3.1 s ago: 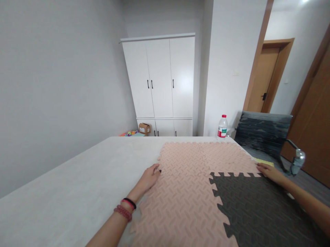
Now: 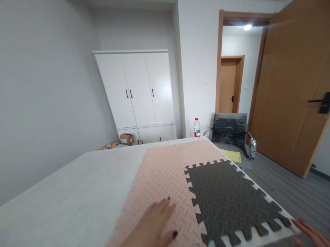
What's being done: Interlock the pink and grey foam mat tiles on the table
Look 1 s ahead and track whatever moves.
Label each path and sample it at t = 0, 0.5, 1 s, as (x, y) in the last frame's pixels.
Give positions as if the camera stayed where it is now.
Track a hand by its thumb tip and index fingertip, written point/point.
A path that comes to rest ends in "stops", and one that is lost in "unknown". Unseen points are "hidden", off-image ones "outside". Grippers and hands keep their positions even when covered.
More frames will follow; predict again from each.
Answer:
grey foam mat tile: (227, 193) (227, 193) (221, 183)

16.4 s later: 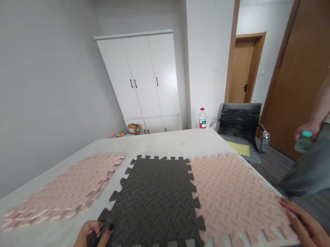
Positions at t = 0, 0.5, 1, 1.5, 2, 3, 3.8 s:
pink foam mat tile: (77, 182) (77, 182) (77, 182) (77, 182) (77, 182) (71, 186) (172, 144)

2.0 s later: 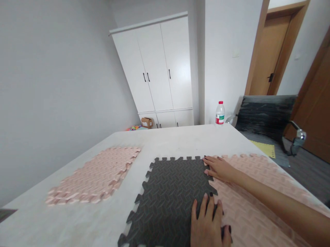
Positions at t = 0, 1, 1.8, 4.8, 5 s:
pink foam mat tile: (100, 172) (95, 176) (192, 141) (223, 140) (222, 139)
left hand: (224, 223)/(222, 203) (103, 194)/(97, 201) (165, 150)/(161, 154) (221, 155)/(218, 149) (221, 155)/(218, 149)
right hand: (205, 172)/(202, 160) (205, 172)/(202, 161) (235, 140)/(221, 143) unknown

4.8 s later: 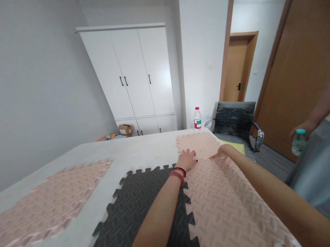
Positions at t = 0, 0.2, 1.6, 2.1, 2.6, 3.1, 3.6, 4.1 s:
pink foam mat tile: (54, 196) (54, 196) (43, 202) (153, 154) (153, 150) (157, 152) stops
left hand: (196, 161)/(195, 155) (196, 161)/(194, 155) (63, 205)/(48, 216) (123, 163)/(121, 161) (127, 161)/(124, 161) (131, 166)/(132, 165) (134, 166)/(135, 165) (136, 168)/(141, 163)

